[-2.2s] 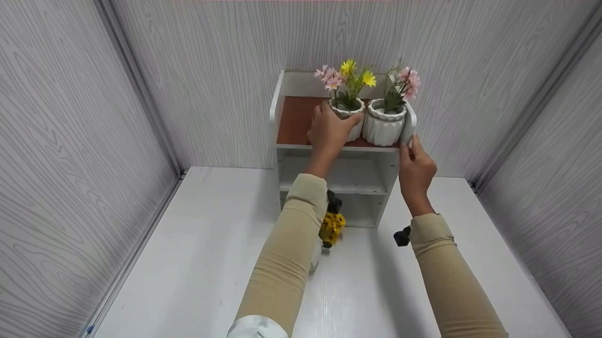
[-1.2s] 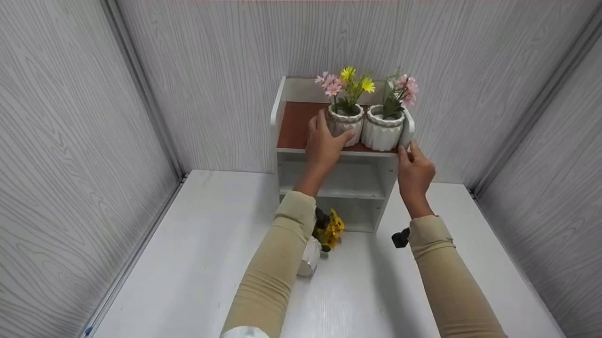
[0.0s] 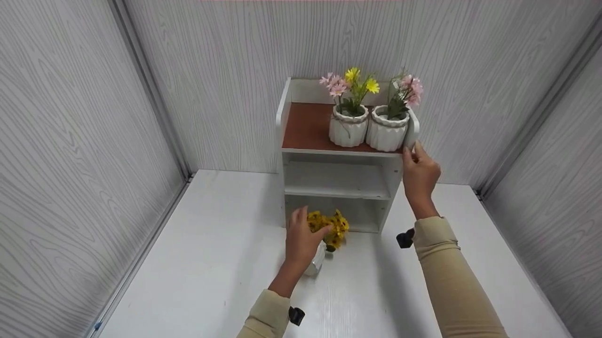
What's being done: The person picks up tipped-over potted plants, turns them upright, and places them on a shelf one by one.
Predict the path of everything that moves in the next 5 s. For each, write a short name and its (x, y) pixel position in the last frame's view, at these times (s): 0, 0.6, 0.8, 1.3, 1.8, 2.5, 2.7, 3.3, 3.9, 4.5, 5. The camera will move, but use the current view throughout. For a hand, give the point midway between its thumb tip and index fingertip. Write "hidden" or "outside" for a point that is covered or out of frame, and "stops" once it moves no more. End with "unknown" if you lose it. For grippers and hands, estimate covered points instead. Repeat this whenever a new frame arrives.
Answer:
white pot with yellow sunflowers: (322, 243) (315, 242) (316, 242) (311, 240) (308, 242) (301, 253) (301, 253) (302, 252) (310, 237) stops
left hand: (316, 211) (305, 240) (304, 242) (298, 244) (294, 250) (287, 263) (287, 264) (292, 263) (299, 247) (304, 243) (306, 239)

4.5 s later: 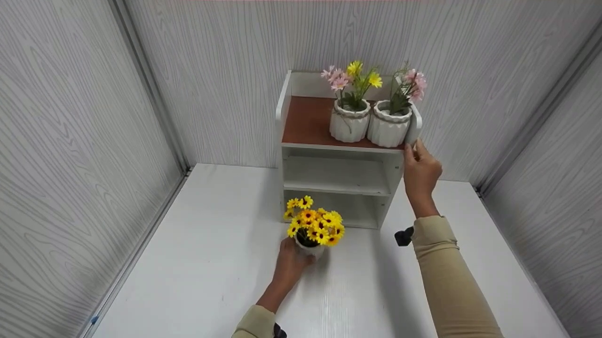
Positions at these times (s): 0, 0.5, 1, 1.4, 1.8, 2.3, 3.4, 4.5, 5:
white pot with yellow sunflowers: (311, 234) (311, 234) (311, 234) (310, 233) (310, 233) (308, 234) (304, 191) (312, 129) (309, 117)
left hand: (303, 239) (305, 235) (306, 232) (305, 232) (305, 232) (303, 232) (296, 195) (304, 128) (303, 120)

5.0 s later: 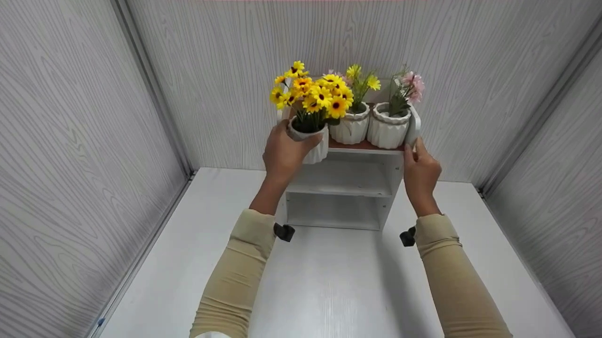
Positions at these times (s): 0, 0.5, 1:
white pot with yellow sunflowers: (309, 120) (312, 110) (311, 105)
left hand: (304, 123) (307, 114) (305, 109)

